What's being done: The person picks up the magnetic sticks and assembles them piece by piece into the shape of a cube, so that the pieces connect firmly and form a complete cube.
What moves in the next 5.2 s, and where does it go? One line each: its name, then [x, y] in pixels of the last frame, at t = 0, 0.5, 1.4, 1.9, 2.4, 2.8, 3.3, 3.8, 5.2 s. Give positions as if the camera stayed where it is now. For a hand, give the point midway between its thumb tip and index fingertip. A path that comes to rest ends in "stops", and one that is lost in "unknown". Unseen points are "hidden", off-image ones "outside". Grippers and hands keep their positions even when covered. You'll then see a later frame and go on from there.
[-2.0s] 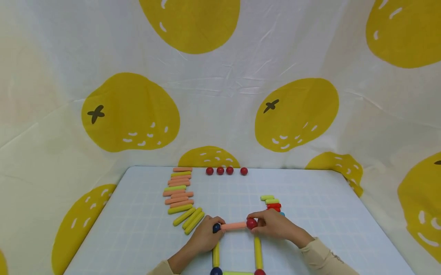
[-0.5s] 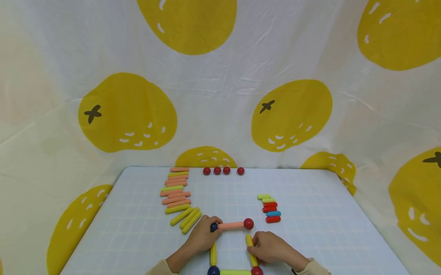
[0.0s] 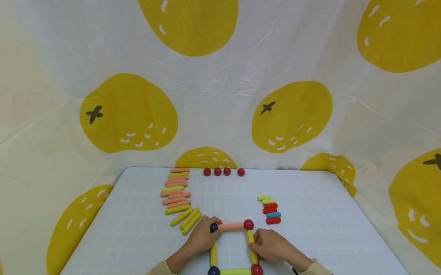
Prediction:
magnetic stick and ball frame: [234, 249] [235, 245] [235, 239] [236, 239] [236, 239] [236, 240] [236, 240] [236, 240] [230, 252]
short red magnetic stick: [274, 221] [274, 221] [273, 220] [270, 223] [239, 230] [229, 231] [225, 230] [224, 230] [214, 250]
red magnetic ball: [248, 225] [248, 222] [245, 215] [246, 215] [245, 215] [246, 213] [245, 213] [245, 213] hidden
left hand: [222, 232] [220, 227] [219, 227] [220, 229] [223, 231] [223, 232] [223, 232] [222, 232] [215, 253]
right hand: [251, 250] [252, 245] [278, 226] [273, 229] [242, 238] [231, 241] [228, 240] [227, 238] [211, 232]

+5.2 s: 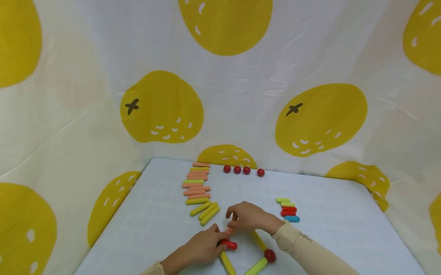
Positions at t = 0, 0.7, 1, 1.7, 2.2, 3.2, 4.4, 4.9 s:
magnetic stick and ball frame: [245, 249] [245, 248] [244, 243] [244, 234] stops
short red magnetic stick: [229, 244] [230, 242] [230, 237] [231, 228] stops
long yellow magnetic stick: [210, 215] [210, 217] [220, 206] [254, 227] [251, 230] [286, 240] [291, 243] [289, 235]
red magnetic ball: hidden hidden [245, 217] [244, 207] stops
left hand: [229, 248] [228, 246] [228, 240] [230, 232] stops
right hand: [227, 227] [215, 216] [227, 209] [262, 236] [260, 238] [285, 240] [300, 251] [298, 243]

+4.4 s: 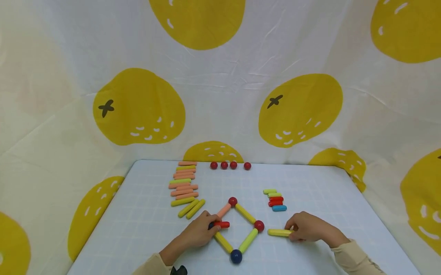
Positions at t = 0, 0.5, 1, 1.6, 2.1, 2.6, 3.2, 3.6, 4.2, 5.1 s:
magnetic stick and ball frame: [235, 228] [237, 228] [237, 229] [237, 230] [238, 229] [238, 229] [240, 229] [240, 233] [236, 241] [235, 241]
long yellow magnetic stick: [280, 232] [278, 225] [281, 231] [265, 219] [245, 225] [243, 227] [246, 229] [244, 237] [241, 248] [240, 249]
red magnetic ball: [233, 202] [234, 203] [236, 203] [236, 204] [236, 203] [236, 204] [242, 204] [254, 213] [254, 218] [255, 226]
left hand: [221, 228] [222, 229] [223, 229] [223, 229] [224, 229] [224, 230] [227, 227] [227, 222] [225, 234] [221, 251]
right hand: [289, 239] [286, 232] [291, 236] [272, 228] [253, 231] [251, 233] [253, 236] [248, 249] [241, 254] [216, 210]

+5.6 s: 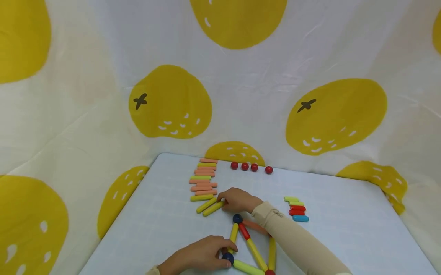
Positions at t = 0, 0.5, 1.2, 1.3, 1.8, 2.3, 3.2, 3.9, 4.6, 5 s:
long yellow magnetic stick: [214, 208] [225, 197] [253, 208] [251, 209] [248, 209] [241, 211] stops
red magnetic ball: [269, 170] [269, 170] [269, 170] [269, 170] [269, 170] [269, 170] [269, 170] [269, 170] [258, 180] [243, 199]
left hand: [234, 263] [236, 253] [238, 224] [239, 220] [241, 220] stops
right hand: [219, 208] [232, 201] [260, 208] [258, 208] [252, 210] [241, 211] [268, 178] [267, 172] [255, 182] [239, 202]

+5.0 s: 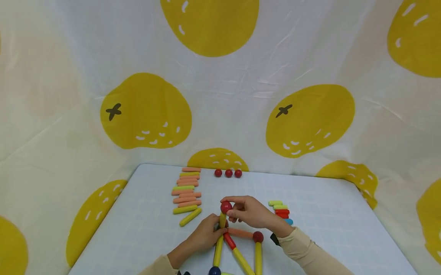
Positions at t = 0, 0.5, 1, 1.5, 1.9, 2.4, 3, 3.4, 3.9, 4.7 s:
long yellow magnetic stick: [190, 217] [190, 217] [192, 218] [194, 219] [211, 233] [217, 234] [220, 234] [219, 231] [221, 234] [221, 227]
left hand: [227, 232] [228, 231] [202, 220] [192, 224] [211, 239] [217, 241] [221, 239] [222, 228] [223, 214] [223, 208]
right hand: [223, 211] [222, 221] [222, 222] [220, 223] [221, 222] [222, 222] [222, 222] [221, 222] [223, 225] [250, 238]

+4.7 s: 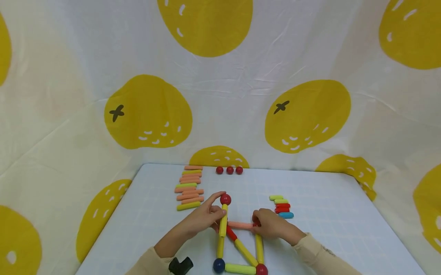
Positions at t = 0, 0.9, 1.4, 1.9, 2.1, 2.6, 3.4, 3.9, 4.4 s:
magnetic stick and ball frame: [240, 245] [237, 232] [237, 230] [235, 229] [235, 230] [236, 231] [237, 236] stops
short red magnetic stick: [232, 234] [228, 222] [228, 221] [228, 220] [227, 221] [228, 222] hidden hidden hidden
long yellow magnetic stick: [246, 253] [243, 237] [243, 236] [242, 234] [242, 234] [243, 236] [247, 240] [245, 239] [243, 238]
long yellow magnetic stick: [223, 221] [222, 207] stops
red magnetic ball: [225, 199] [222, 188] stops
red magnetic ball: [239, 170] [239, 170] [239, 170] [237, 171] [236, 173] [237, 177] [231, 221] [227, 226] [223, 228]
red magnetic ball: [257, 226] [253, 217] [251, 211] [250, 210] [250, 210] [251, 212] [251, 211] [251, 211] hidden
left hand: [225, 203] [222, 192] stops
right hand: [252, 232] [246, 210] [245, 172] [237, 174] [236, 177] [236, 183] [227, 226] [222, 232] [225, 214]

